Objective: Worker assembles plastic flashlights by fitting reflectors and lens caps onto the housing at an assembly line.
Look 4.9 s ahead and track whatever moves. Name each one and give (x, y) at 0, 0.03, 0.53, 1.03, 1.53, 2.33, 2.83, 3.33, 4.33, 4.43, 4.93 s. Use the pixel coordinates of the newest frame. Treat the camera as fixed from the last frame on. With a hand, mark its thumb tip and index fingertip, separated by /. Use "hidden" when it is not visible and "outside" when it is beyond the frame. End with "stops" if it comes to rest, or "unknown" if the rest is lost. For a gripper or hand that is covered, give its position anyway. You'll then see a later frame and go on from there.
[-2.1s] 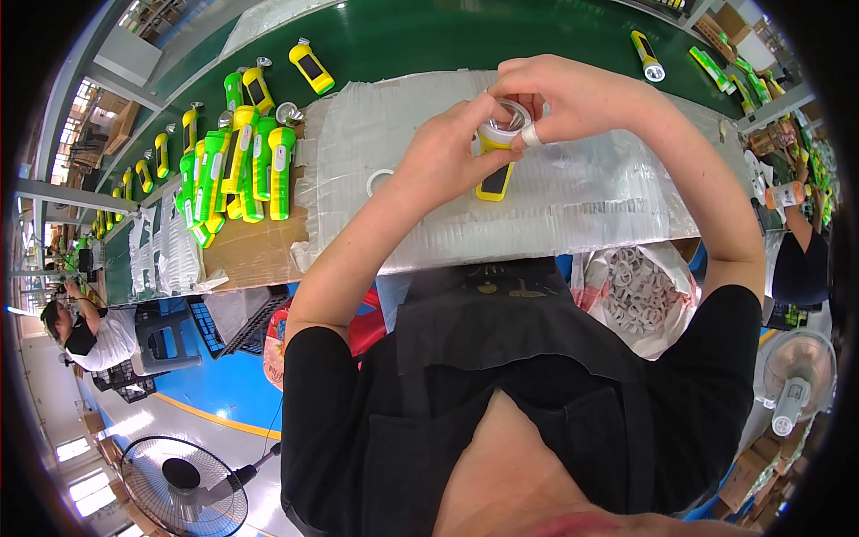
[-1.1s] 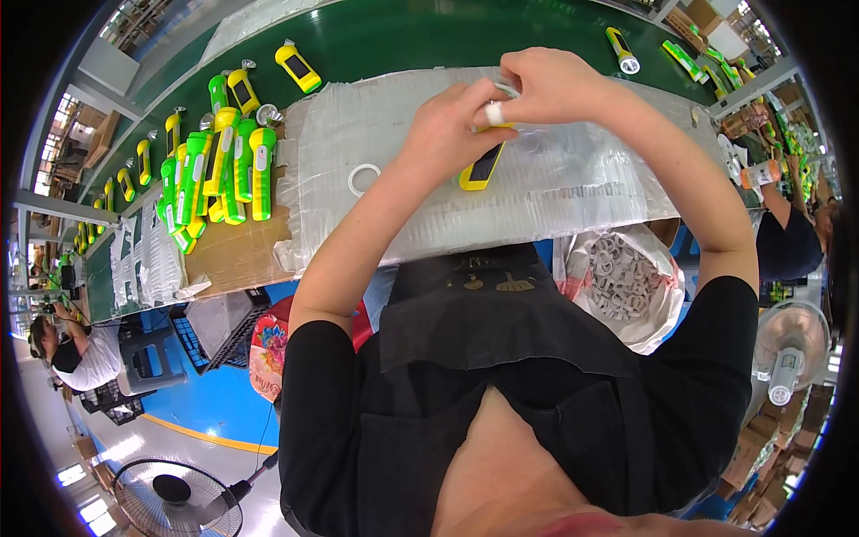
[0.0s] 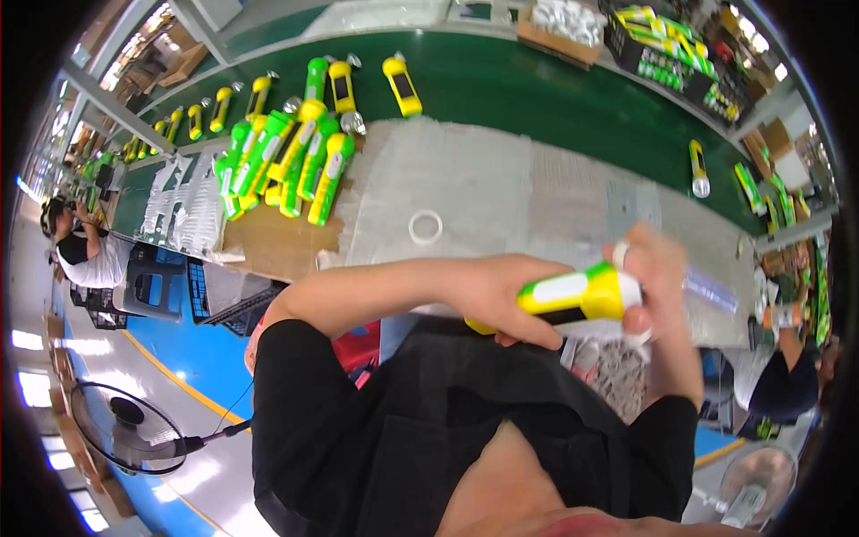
yellow and green flashlight: (557, 298) (570, 268) (646, 128) (690, 162) stops
yellow and green flashlight: (403, 86) (403, 86) (410, 74) (563, 180) (550, 327) (617, 322) (589, 309) (533, 295) (547, 246) (558, 249) (562, 269)
white lens cap ring: (628, 291) (626, 258) (666, 150) (699, 188) stops
white lens cap ring: (425, 227) (425, 227) (425, 227) (425, 227) (425, 227) (425, 227) (425, 227) (425, 227) (521, 188) (524, 190) (556, 212)
clear round lens: hidden hidden hidden hidden hidden (583, 238) (570, 262) (529, 252) hidden hidden hidden
left hand: (554, 283)/(577, 233) (554, 269)/(574, 213) (441, 96)/(422, 76) (529, 228)/(548, 206) (557, 225)/(574, 225) (579, 243)/(587, 213) (557, 263)/(575, 243) (519, 260)/(543, 232) (515, 223)/(523, 195) (515, 225)/(525, 196) (558, 243)/(553, 206)
right hand: (591, 260)/(597, 216) (584, 257)/(589, 216) (659, 141)/(670, 146) (572, 151)/(552, 154) (543, 294)/(516, 272) (621, 276)/(606, 258) (566, 266)/(553, 246) (525, 257)/(510, 227) (519, 206)/(509, 178) (533, 197)/(537, 161) (571, 229)/(561, 193)

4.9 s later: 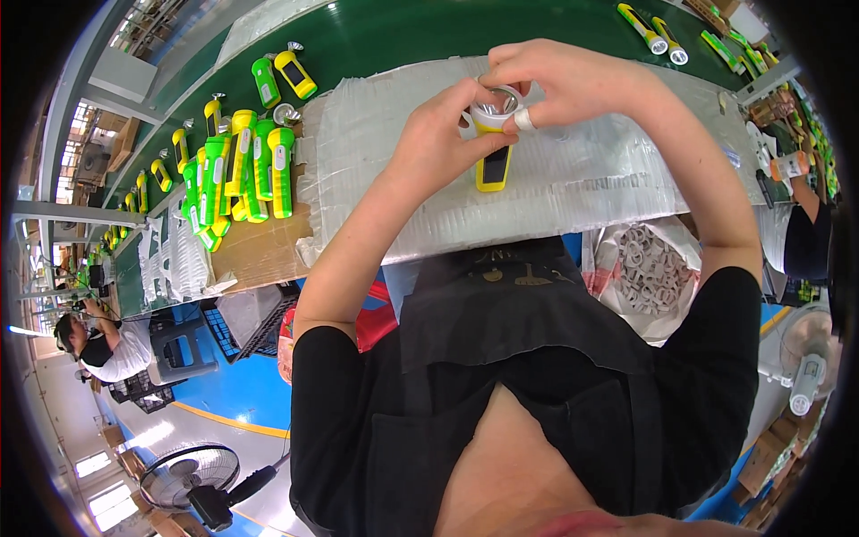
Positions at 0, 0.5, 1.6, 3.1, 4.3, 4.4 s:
yellow and green flashlight: (494, 150) (500, 135) (502, 147) (461, 30) hidden hidden
white lens cap ring: (495, 107) (505, 79) (514, 104) outside hidden hidden
left hand: (514, 139)/(492, 104) (522, 123)/(501, 93) (526, 134)/(507, 103) outside (609, 259)/(613, 242) (608, 260)/(612, 243)
right hand: (520, 120)/(494, 88) (499, 105)/(531, 79) (513, 115)/(553, 89) (569, 215)/(587, 197) unknown

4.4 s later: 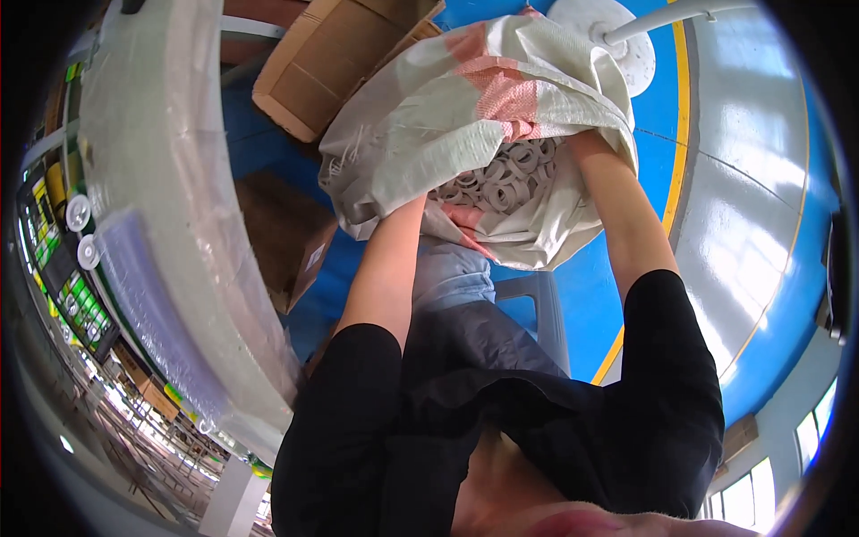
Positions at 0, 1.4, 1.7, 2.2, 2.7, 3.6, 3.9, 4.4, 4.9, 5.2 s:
bunch of white plastic rings: hidden hidden (490, 191) (520, 216) (241, 487) (313, 492) stops
left hand: (459, 181)/(438, 150) (471, 167)/(460, 145) (488, 187)/(477, 159) (541, 254)/(507, 185) (344, 482)/(195, 421) (330, 489)/(298, 486) (338, 495)/(303, 491) (348, 497)/(304, 495) (308, 500)/(295, 505) (305, 506)/(287, 516)

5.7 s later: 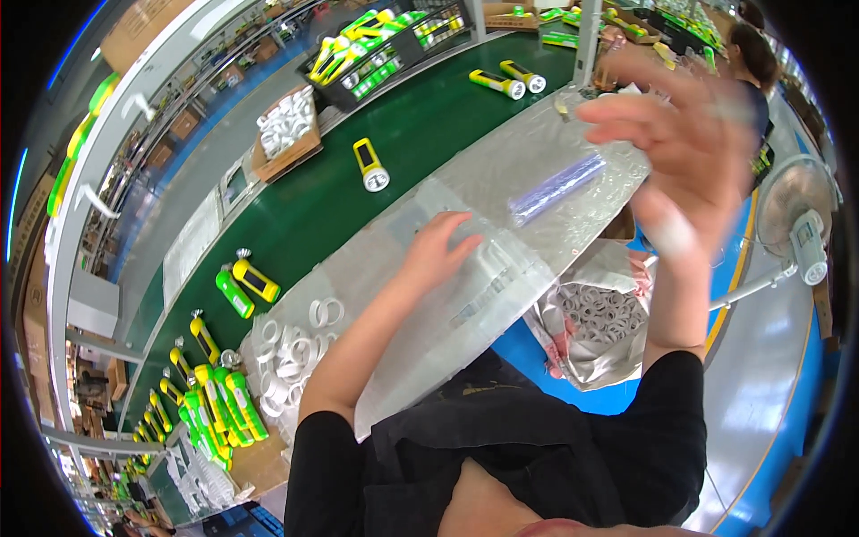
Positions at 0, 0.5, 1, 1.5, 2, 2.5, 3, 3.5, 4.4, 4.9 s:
short stack of clear bluish lenses: (528, 207) (536, 198) (539, 200) (512, 208) (454, 232) (481, 233) (473, 260) (490, 250) (488, 225) (491, 238)
clear plastic wrap: hidden hidden hidden hidden hidden (481, 238) (460, 261) (473, 264) (491, 268) (486, 267)
left hand: (479, 240)/(470, 214) (542, 206)/(526, 194) (546, 209)/(531, 195) (513, 224)/(519, 203) (451, 207)/(465, 219) (463, 236)/(467, 229) (450, 247)/(455, 251) (456, 249)/(462, 254) (476, 259)/(477, 261) (468, 252)/(470, 254)
right hand: (641, 216)/(684, 67) (554, 218)/(543, 182) (551, 214)/(541, 182) (549, 212)/(542, 190) (535, 226)/(542, 176) (477, 249)/(491, 198) (474, 272)/(475, 236) (489, 263)/(490, 225) (483, 239)/(495, 200) (491, 250)/(501, 214)

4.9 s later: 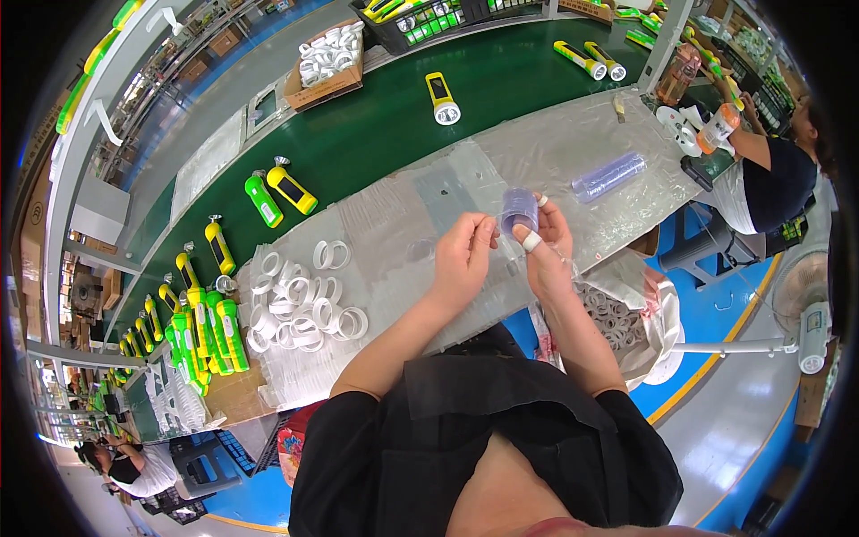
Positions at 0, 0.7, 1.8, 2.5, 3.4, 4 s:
short stack of clear bluish lenses: (518, 213) (512, 230) (516, 234) (529, 246) (524, 261) (519, 298)
clear plastic wrap: (506, 242) (492, 235) (500, 222) (511, 232) (511, 239) (528, 261)
left hand: (492, 223)/(493, 225) (475, 210)/(484, 221) (496, 212)/(501, 201) (496, 231)/(501, 230) (496, 239)/(503, 233) (514, 247)/(508, 237)
right hand: (516, 226)/(532, 192) (511, 251)/(527, 206) (514, 253)/(527, 208) (537, 265)/(531, 214) (538, 278)/(518, 229) (554, 317)/(508, 233)

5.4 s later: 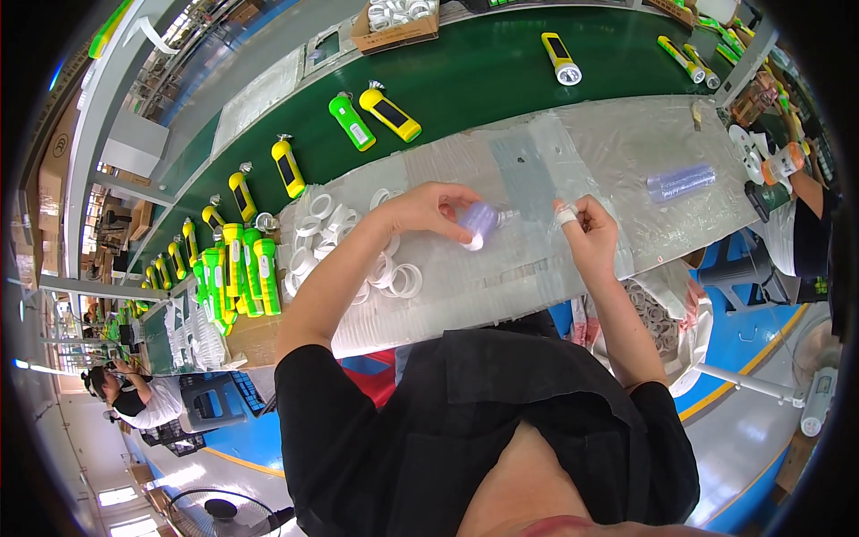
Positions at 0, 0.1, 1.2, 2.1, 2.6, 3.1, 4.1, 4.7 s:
clear plastic wrap: (558, 215) (552, 220) (530, 234) outside hidden hidden hidden hidden
long white tape strip: hidden hidden (145, 38) (145, 38) (145, 38) (145, 38) outside outside
left hand: (468, 232)/(479, 197) (465, 237)/(481, 203) (531, 247)/(524, 163) (357, 223)/(319, 169) (327, 211)/(316, 180) (183, 48)/(182, 46) outside outside
right hand: (551, 208)/(562, 207) (544, 213)/(554, 208) (531, 191)/(522, 171) outside unknown

